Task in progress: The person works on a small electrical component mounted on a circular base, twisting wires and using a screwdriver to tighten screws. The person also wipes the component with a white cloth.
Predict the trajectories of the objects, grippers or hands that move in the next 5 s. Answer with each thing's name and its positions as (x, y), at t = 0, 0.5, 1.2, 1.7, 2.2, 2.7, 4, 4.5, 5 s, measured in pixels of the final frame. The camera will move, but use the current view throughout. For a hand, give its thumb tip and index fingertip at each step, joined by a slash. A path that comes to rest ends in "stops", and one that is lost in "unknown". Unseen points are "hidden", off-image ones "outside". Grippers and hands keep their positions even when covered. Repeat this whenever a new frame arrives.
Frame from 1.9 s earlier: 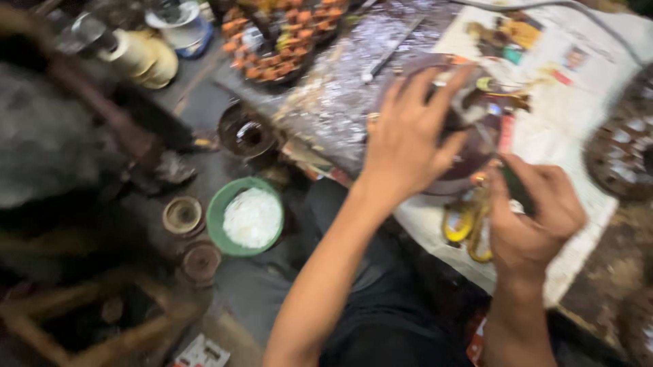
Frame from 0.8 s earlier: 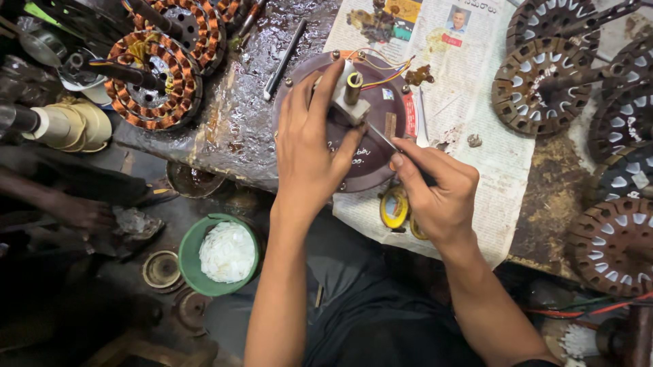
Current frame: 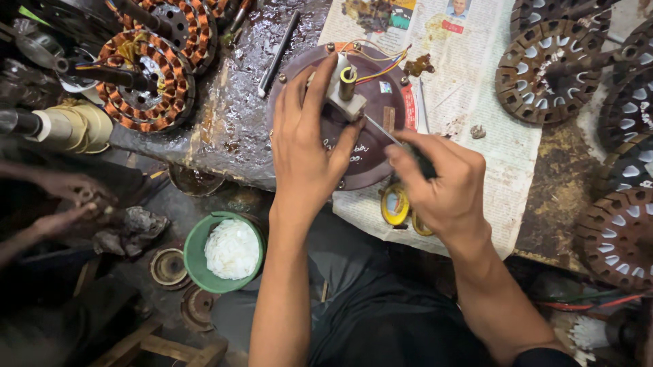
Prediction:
green-handled screwdriver: (402, 148) (402, 142) (402, 144) (415, 150) (399, 151) (399, 145) (409, 141) stops
round maroon fan motor with shaft and capacitor: (343, 116) (343, 116) (345, 114) (356, 116) (364, 112) (365, 109) (357, 108) stops
left hand: (357, 123)/(331, 54) (356, 123)/(332, 57) (357, 120)/(331, 58) (352, 127)/(334, 53) (353, 127)/(337, 68) (358, 120)/(336, 71) stops
right hand: (393, 150)/(400, 130) (398, 147)/(399, 127) (394, 149)/(399, 126) (406, 154)/(412, 135) (395, 156)/(398, 135) (404, 140)/(388, 152) (397, 141)/(409, 122) (395, 145)/(406, 129) (401, 144)/(406, 126)

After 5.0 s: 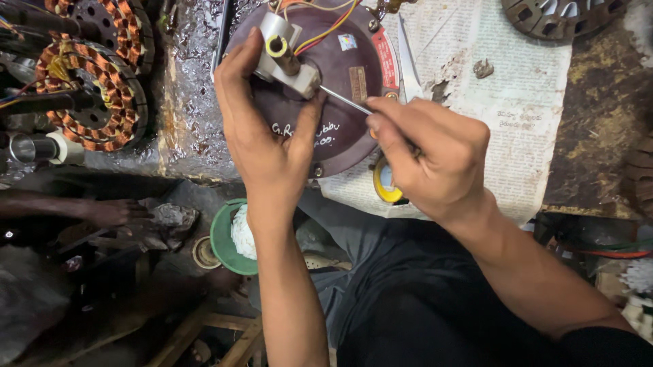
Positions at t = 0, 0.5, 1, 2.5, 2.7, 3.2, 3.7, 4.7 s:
green-handled screwdriver: (375, 116) (377, 118) (377, 117) (378, 113) (378, 117) (381, 113) (374, 111) (441, 64)
left hand: (315, 93)/(259, 46) (316, 91)/(259, 45) (316, 93)/(260, 45) (320, 92)/(259, 46) (319, 93)/(259, 44) (319, 91)/(259, 45) (319, 91)/(257, 45) (316, 91)/(233, 12)
right hand: (370, 118)/(370, 95) (369, 129)/(378, 99) (373, 124)/(375, 99) (374, 117)/(375, 100) (367, 126)/(377, 98) (376, 122)/(378, 96) (366, 117)/(372, 94) (390, 89)/(391, 47)

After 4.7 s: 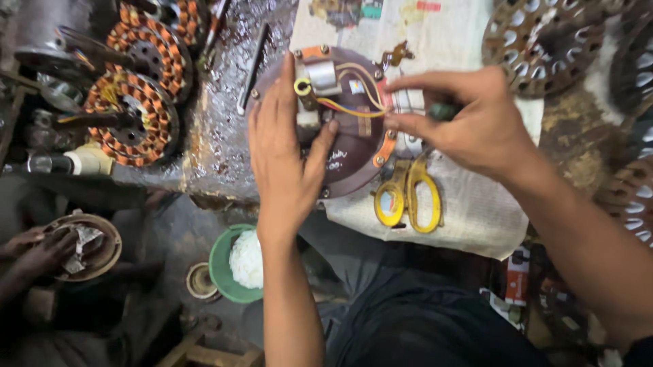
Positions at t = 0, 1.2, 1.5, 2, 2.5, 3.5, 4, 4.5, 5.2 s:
green-handled screwdriver: (434, 109) (428, 82) (431, 87) (425, 121) (388, 103) (360, 133) (358, 131) (361, 128) (498, 152)
round maroon fan motor with shaft and capacitor: (324, 120) (302, 130) (309, 127) (301, 131) (297, 133) (314, 117) (314, 119) (319, 118) (330, 119)
left hand: (337, 123)/(286, 62) (342, 124)/(339, 103) (337, 121)/(333, 107) (336, 127)/(325, 118) (329, 136)/(313, 110) (319, 135)/(308, 95) (317, 132)/(309, 95) stops
right hand: (394, 125)/(396, 95) (389, 86)/(379, 80) (391, 97)/(378, 90) (367, 127)/(356, 109) (349, 130)/(346, 112) (342, 121)/(341, 104) (339, 120)/(340, 105) (333, 123)/(338, 100) (514, 114)/(481, 126)

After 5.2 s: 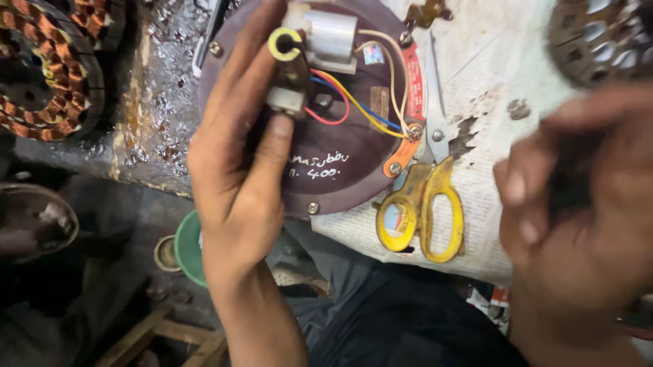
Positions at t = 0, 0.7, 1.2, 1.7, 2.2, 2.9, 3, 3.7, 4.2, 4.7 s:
green-handled screwdriver: (566, 194) (544, 209) (533, 216) (467, 207) (423, 147) (411, 141) (410, 142) (416, 135) (439, 131) (429, 125)
round maroon fan motor with shaft and capacitor: (311, 104) (302, 111) (312, 99) (333, 102) (326, 108) (322, 103) (321, 104) (316, 109) (296, 116) (300, 116)
left hand: (285, 118)/(278, 61) (240, 129)/(210, 94) (268, 124)/(234, 98) (317, 120)/(274, 106) (334, 121)/(263, 54) (338, 114)/(262, 39) (338, 114)/(262, 39) (337, 111)/(255, 41) (328, 103)/(237, 25) (322, 105)/(232, 23)
right hand: (615, 142)/(542, 144) (555, 211)/(537, 233) (556, 205)/(528, 196) (460, 226)/(466, 192) (419, 157)/(421, 133) (407, 146)/(408, 124) (405, 146)/(407, 125) (421, 144)/(413, 118) (426, 130)/(455, 98) (416, 146)/(454, 106)

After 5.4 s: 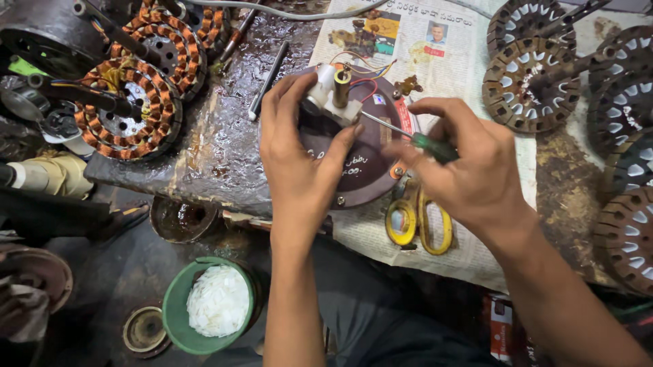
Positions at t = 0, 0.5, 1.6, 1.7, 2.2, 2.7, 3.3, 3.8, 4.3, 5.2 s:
green-handled screwdriver: (414, 138) (417, 133) (419, 130) (417, 133) (420, 127) (419, 125) (451, 139) (413, 161) (440, 116) (439, 111)
round maroon fan motor with shaft and capacitor: (337, 136) (339, 134) (341, 131) (341, 130) (342, 128) (343, 130) (346, 130) (350, 124) (349, 126) (343, 129)
left hand: (351, 129)/(312, 75) (353, 128)/(312, 72) (354, 126)/(313, 70) (355, 126)/(314, 69) (354, 121)/(315, 70) (352, 123)/(316, 68) (324, 123)/(327, 69) (334, 121)/(331, 85) (348, 126)/(331, 95) (379, 125)/(331, 95)
right hand: (402, 144)/(421, 124) (405, 141)/(427, 126) (408, 129)/(417, 120) (406, 137)/(419, 120) (414, 120)/(415, 120) (402, 129)/(408, 118) (438, 151)/(438, 135) (411, 161)/(398, 142) (408, 118)/(416, 101) (399, 136)/(409, 119)

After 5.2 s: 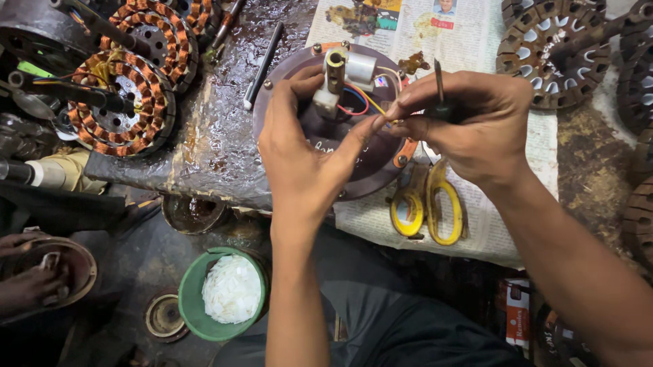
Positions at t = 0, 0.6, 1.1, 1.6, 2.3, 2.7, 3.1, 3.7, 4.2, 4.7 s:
green-handled screwdriver: (441, 97) (415, 129) (409, 137) (412, 142) (410, 152) (437, 139) (395, 144) (385, 141) (389, 130) (389, 128)
round maroon fan motor with shaft and capacitor: (337, 120) (327, 119) (324, 122) (324, 122) (326, 119) (323, 124) (322, 124) (321, 122) (325, 121) (327, 118)
left hand: (375, 115)/(322, 84) (336, 125)/(317, 83) (347, 129)/(314, 89) (349, 123)/(316, 87) (326, 126)/(316, 87) (323, 126)/(314, 93) (321, 125)/(313, 96) (318, 123)/(314, 93) (321, 117)/(316, 91) (324, 114)/(315, 85)
right hand: (397, 126)/(407, 107) (377, 136)/(381, 122) (372, 125)/(373, 106) (370, 128)/(378, 110) (380, 121)/(401, 84) (387, 120)/(417, 68) (382, 122)/(393, 77) (381, 115)/(383, 68) (379, 109)/(393, 62) (366, 102)/(379, 63)

